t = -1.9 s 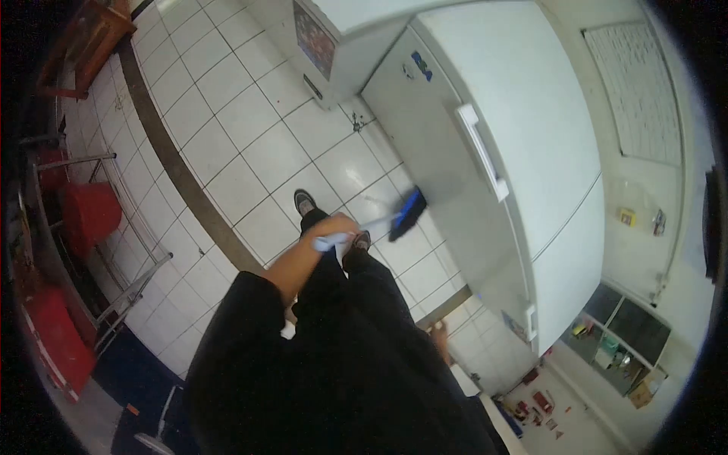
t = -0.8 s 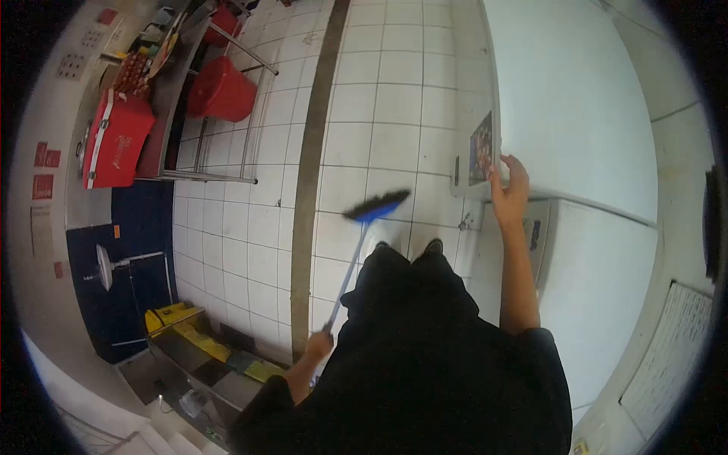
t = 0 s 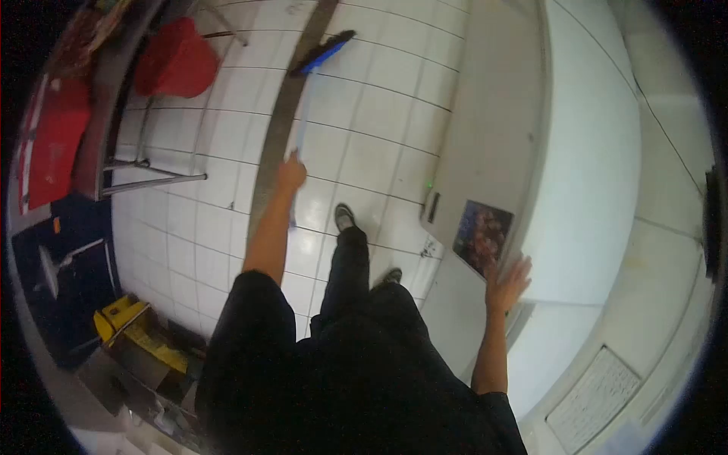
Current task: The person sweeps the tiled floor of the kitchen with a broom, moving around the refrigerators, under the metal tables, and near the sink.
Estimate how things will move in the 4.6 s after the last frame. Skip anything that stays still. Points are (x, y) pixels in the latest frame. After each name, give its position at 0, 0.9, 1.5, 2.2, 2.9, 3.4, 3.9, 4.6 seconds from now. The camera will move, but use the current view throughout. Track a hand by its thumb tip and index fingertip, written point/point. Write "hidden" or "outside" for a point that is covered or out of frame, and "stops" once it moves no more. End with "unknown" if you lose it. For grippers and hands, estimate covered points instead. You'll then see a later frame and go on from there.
blue broom with black bristles: (305, 108) (259, 207) (278, 0) (294, 27) outside (420, 48) outside outside
left hand: (299, 159)/(294, 144) (283, 217)/(280, 218) (290, 11)/(289, 12) (263, 37)/(272, 39) outside (394, 28)/(396, 35) outside outside
right hand: (496, 264)/(522, 253) (487, 247)/(522, 243) (493, 218)/(518, 229) (391, 114)/(424, 118) (341, 202)/(364, 220) (442, 158)/(453, 181) (448, 113)/(463, 131) outside/(497, 10)

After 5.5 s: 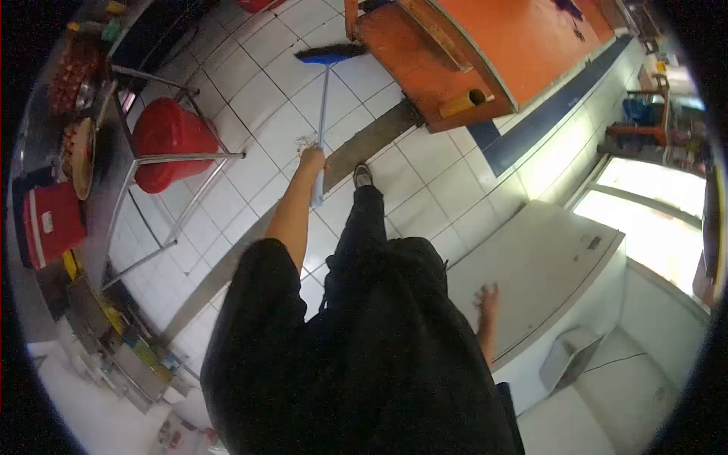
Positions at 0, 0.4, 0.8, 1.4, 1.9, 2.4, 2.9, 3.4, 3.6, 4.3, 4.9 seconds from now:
blue broom with black bristles: (324, 100) (308, 181) (253, 113) (279, 187) (236, 256) (284, 189) (257, 99) (329, 163) (339, 183) (514, 176) (591, 109)
left hand: (323, 150)/(325, 155) (289, 259)/(289, 257) (274, 166)/(276, 167) (308, 248)/(303, 241) (264, 294)/(266, 293) (297, 252)/(290, 241) (264, 147)/(257, 139) (262, 233)/(269, 212) (265, 267)/(273, 242) (469, 192)/(473, 183) (579, 111)/(577, 108)
right hand: (483, 284)/(494, 280) (459, 247)/(465, 238) (476, 177)/(485, 159) (478, 213)/(480, 199) (445, 157)/(450, 146) (457, 229)/(463, 218) (472, 229)/(477, 224) (471, 281)/(476, 278) (478, 279)/(482, 274) (507, 281)/(509, 279) (572, 237)/(567, 240)

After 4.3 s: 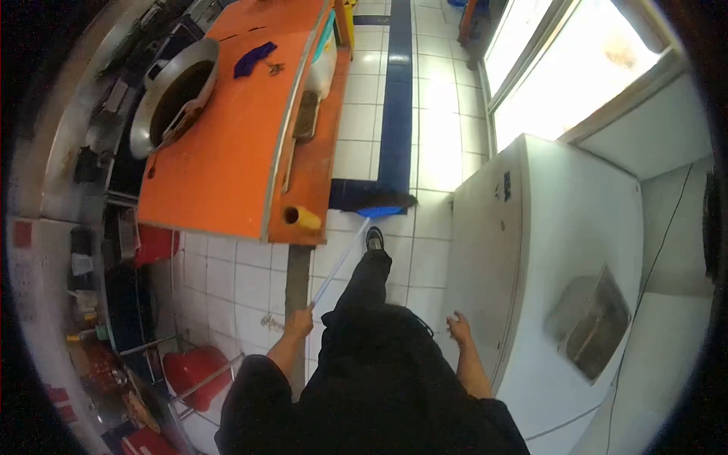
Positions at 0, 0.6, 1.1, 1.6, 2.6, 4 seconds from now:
blue broom with black bristles: (346, 253) (371, 85) (380, 37) outside outside outside
left hand: (308, 314)/(311, 301) (356, 111)/(356, 109) (368, 54)/(367, 55) (389, 3)/(381, 6) outside outside
right hand: (448, 317)/(455, 309) (467, 219)/(470, 224) (481, 39)/(485, 43) (473, 39)/(478, 44) outside outside

